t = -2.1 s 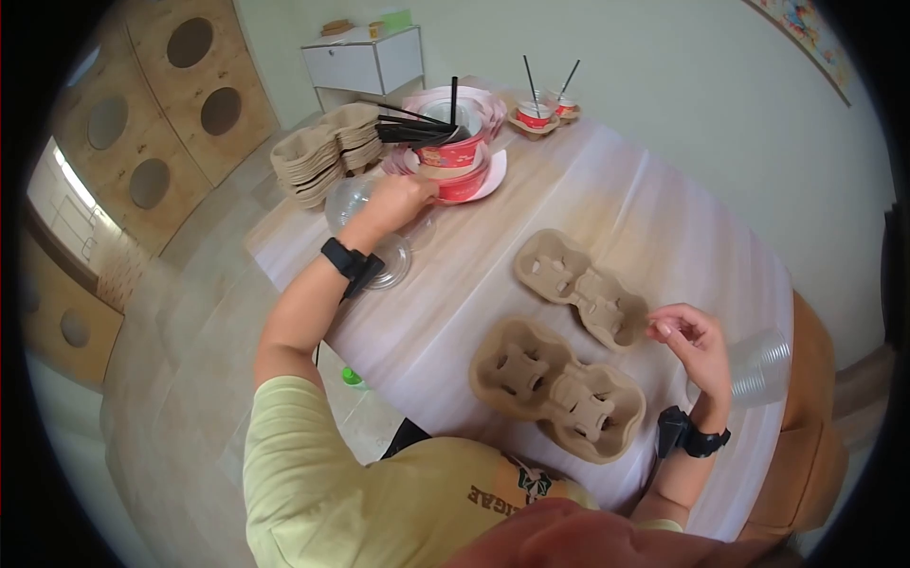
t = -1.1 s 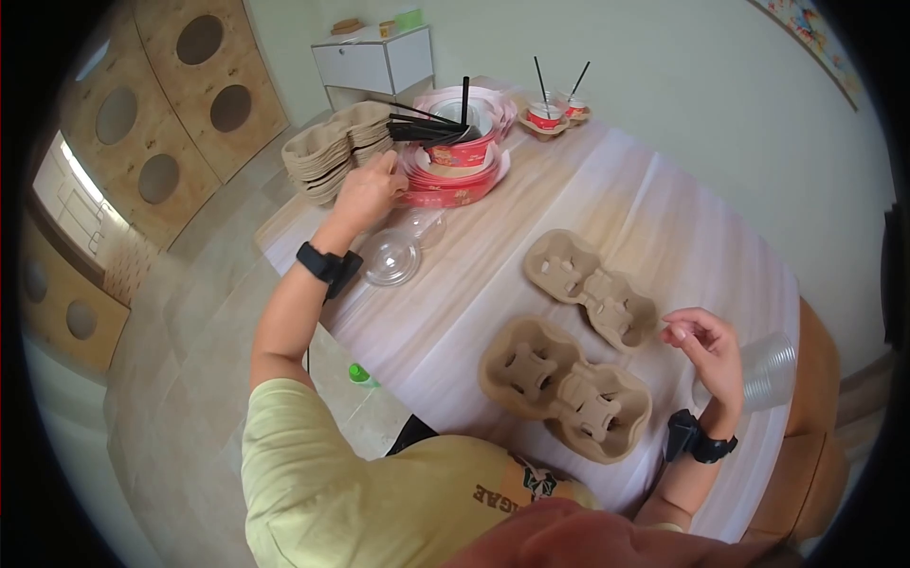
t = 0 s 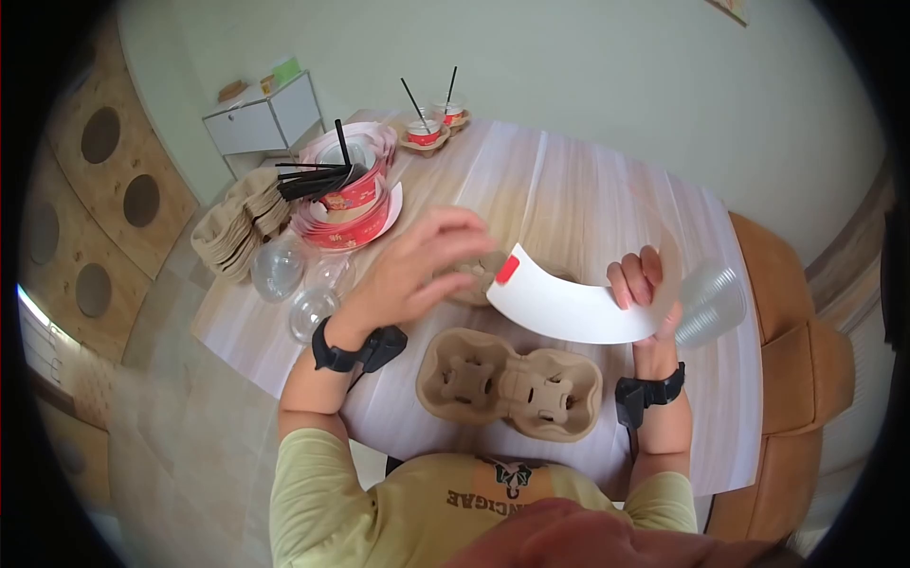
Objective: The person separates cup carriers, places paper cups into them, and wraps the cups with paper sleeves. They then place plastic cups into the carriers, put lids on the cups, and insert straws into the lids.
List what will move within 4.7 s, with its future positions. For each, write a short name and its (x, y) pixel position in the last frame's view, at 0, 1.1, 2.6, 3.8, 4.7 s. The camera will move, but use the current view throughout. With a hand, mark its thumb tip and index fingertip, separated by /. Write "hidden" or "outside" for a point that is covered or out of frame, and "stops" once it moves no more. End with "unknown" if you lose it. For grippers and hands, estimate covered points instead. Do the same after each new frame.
red paper cup sleeve: (583, 314) (560, 310) (542, 340) stops
left hand: (468, 280)/(492, 252) (505, 319)/(499, 316) (524, 327)/(518, 317) (515, 327)/(531, 293) (518, 334)/(518, 313)
right hand: (663, 277)/(654, 282) (608, 300)/(591, 290) (562, 331)/(565, 329) (561, 332)/(561, 327) (556, 329)/(556, 325)

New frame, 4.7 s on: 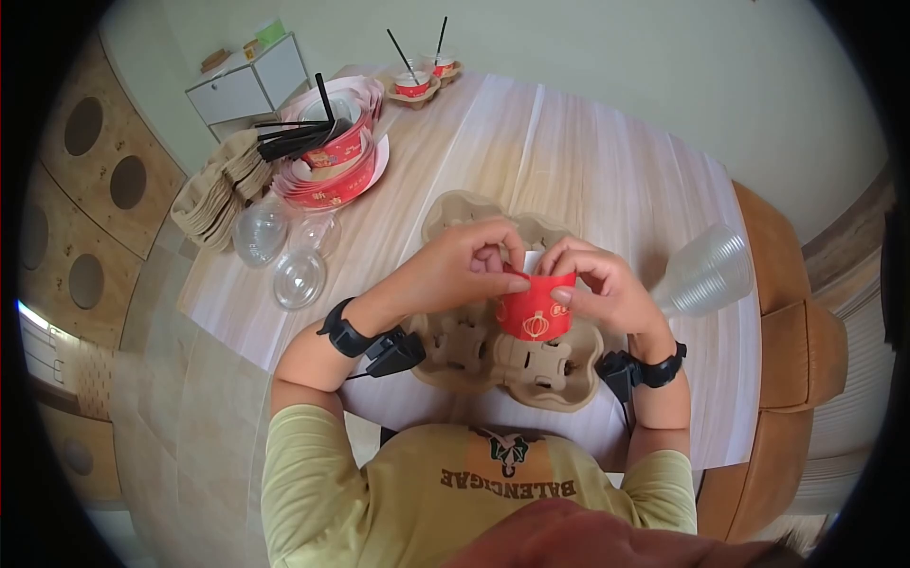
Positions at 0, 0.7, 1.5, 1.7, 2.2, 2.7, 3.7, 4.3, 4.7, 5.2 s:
red paper cup sleeve: (535, 302) (468, 198) (471, 224) (471, 226) (487, 239) (481, 236) (469, 230) stops
clear plastic cup: hidden hidden hidden hidden (726, 265) (723, 264) (633, 199) (473, 214) stops
left hand: (514, 296)/(514, 272) (446, 174)/(443, 164) (452, 203)/(452, 192) (454, 208)/(456, 195) (476, 274)/(512, 218) unknown
right hand: (556, 292)/(556, 287) (581, 232)/(555, 211) (587, 255)/(569, 227) (612, 266)/(599, 234) (748, 277)/(761, 255) (727, 286)/(730, 282) (678, 222)/(680, 215) (501, 231)/(507, 228) (500, 246)/(497, 236) (581, 315)/(568, 272)

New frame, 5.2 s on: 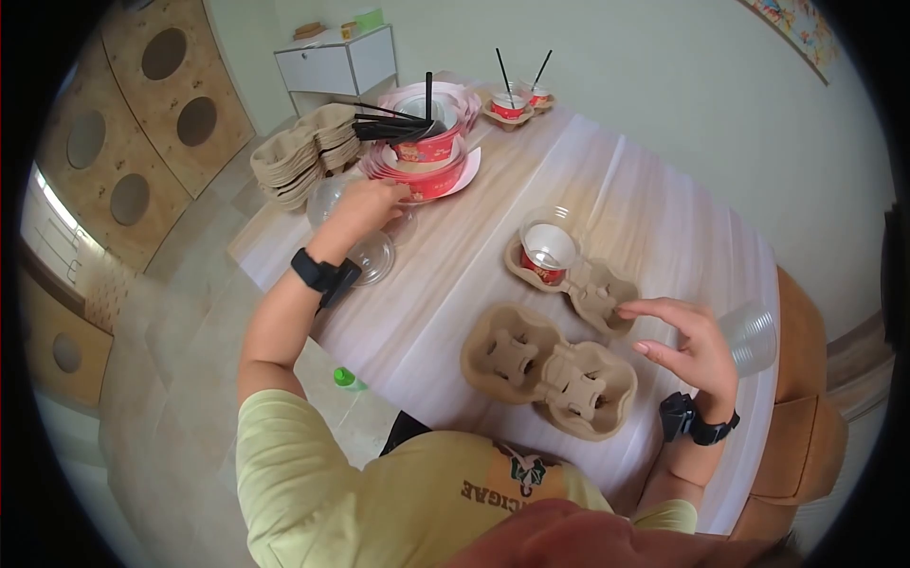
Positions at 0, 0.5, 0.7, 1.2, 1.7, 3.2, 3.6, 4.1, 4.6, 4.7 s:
red paper cup sleeve: (434, 186) (439, 188) (460, 186) (633, 282) (628, 301) (589, 323) (586, 317) (583, 320) stops
left hand: (393, 212)/(399, 198) (405, 205)/(407, 203) (412, 194)/(415, 192) (580, 268)/(603, 256) (573, 249)/(579, 153) (578, 300)/(578, 293) (580, 301)/(579, 294) (573, 308)/(574, 298) (572, 323)/(580, 304) (573, 326)/(583, 306)
right hand: (636, 346)/(634, 306) (645, 339)/(634, 313) (635, 330)/(624, 308) (723, 296)/(685, 268) (734, 328)/(707, 329) (615, 320)/(617, 328) (609, 317)/(614, 322) (604, 320)/(610, 322) (598, 328)/(599, 322) (596, 330)/(596, 324)

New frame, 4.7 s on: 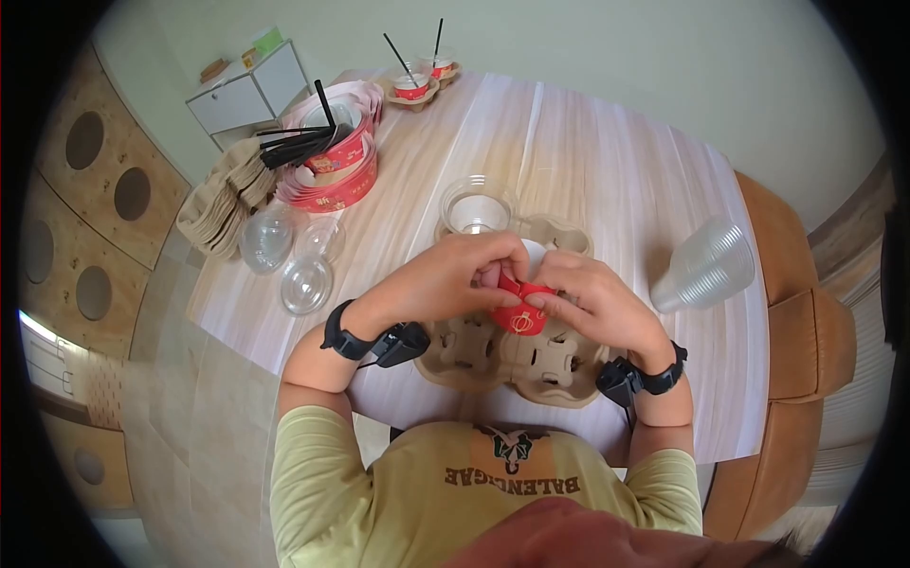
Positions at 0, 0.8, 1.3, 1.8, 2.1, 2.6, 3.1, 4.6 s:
red paper cup sleeve: (520, 300) (519, 296) (517, 305) (548, 253) (557, 230) (558, 247) (555, 251) (557, 256)
left hand: (511, 303)/(516, 280) (503, 291)/(504, 268) (505, 300)/(500, 286) (525, 256)/(550, 217) (551, 203)/(555, 191) (550, 226)/(552, 216) (544, 223)/(542, 219) (506, 236)/(502, 224)
right hand: (536, 302)/(536, 294) (544, 304)/(543, 292) (540, 310)/(539, 294) (582, 225)/(567, 228) (604, 206)/(589, 200) (588, 235)/(586, 227) (589, 240)/(585, 231) (584, 259)/(578, 211)

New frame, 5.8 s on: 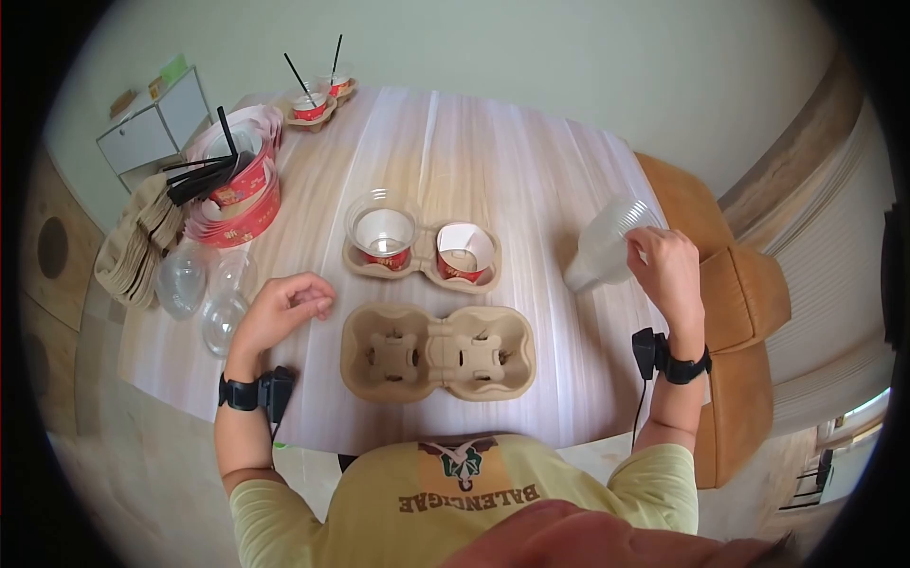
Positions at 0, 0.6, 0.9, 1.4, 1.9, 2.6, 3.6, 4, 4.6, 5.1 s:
clear plastic cup: (628, 231) (532, 210) (476, 232) (469, 242) (469, 242) (469, 242) hidden hidden hidden hidden
clear plastic lids: (226, 322) (226, 322) (226, 322) (226, 322) (224, 325) (222, 312) (484, 231) (452, 223) (441, 222) (463, 226)
left hand: (327, 303)/(329, 300) (324, 306)/(329, 300) (320, 307)/(327, 297) (221, 308)/(215, 293) (245, 351)/(227, 314) (228, 332)/(216, 328) (464, 310)/(468, 298) (386, 232)/(379, 218) (376, 220)/(392, 220) (406, 238)/(412, 242)
right hand: (638, 245)/(636, 243) (560, 234)/(557, 229) (502, 257)/(499, 253) (489, 276)/(474, 248) (520, 241)/(509, 211) (534, 223)/(523, 208) (517, 258)/(472, 178) (484, 223)/(457, 217) (474, 220)/(452, 218) (488, 218)/(480, 176)

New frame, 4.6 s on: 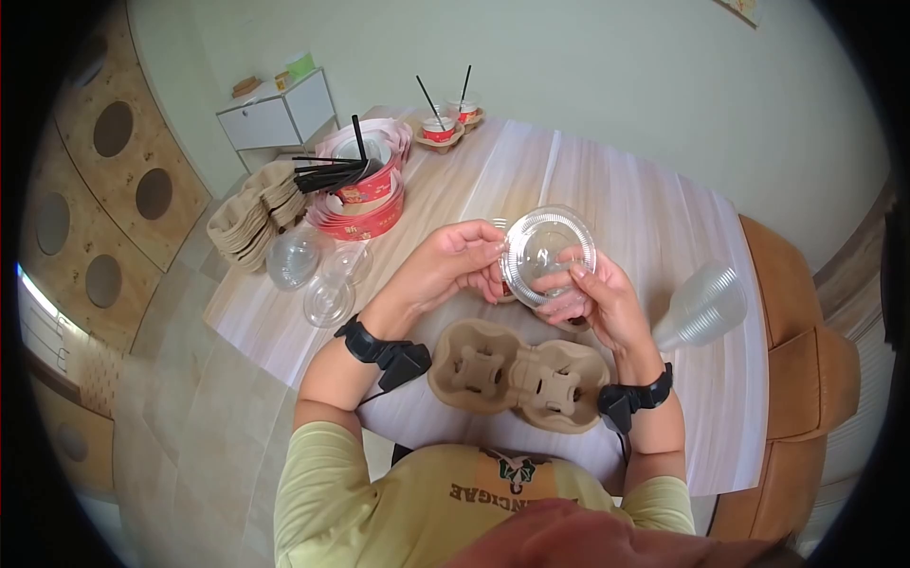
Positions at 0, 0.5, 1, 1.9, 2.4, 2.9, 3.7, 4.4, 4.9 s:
clear plastic lids: (549, 257) (567, 264) (571, 281) (579, 282) (574, 284) (570, 286) (565, 290) (558, 297) (560, 298)
left hand: (494, 245)/(507, 247) (516, 265)/(521, 269) (531, 287)/(531, 293) (534, 285)/(542, 283) (530, 283)/(534, 287) (528, 282)/(531, 289) (525, 269)/(532, 278) (520, 269)/(526, 280) (521, 271)/(525, 280)
right hand: (577, 260)/(559, 256) (589, 261)/(588, 222) (553, 331)/(576, 228) (595, 308)/(577, 237) (584, 309)/(572, 247) (579, 311)/(569, 252) (574, 312)/(563, 256) unknown

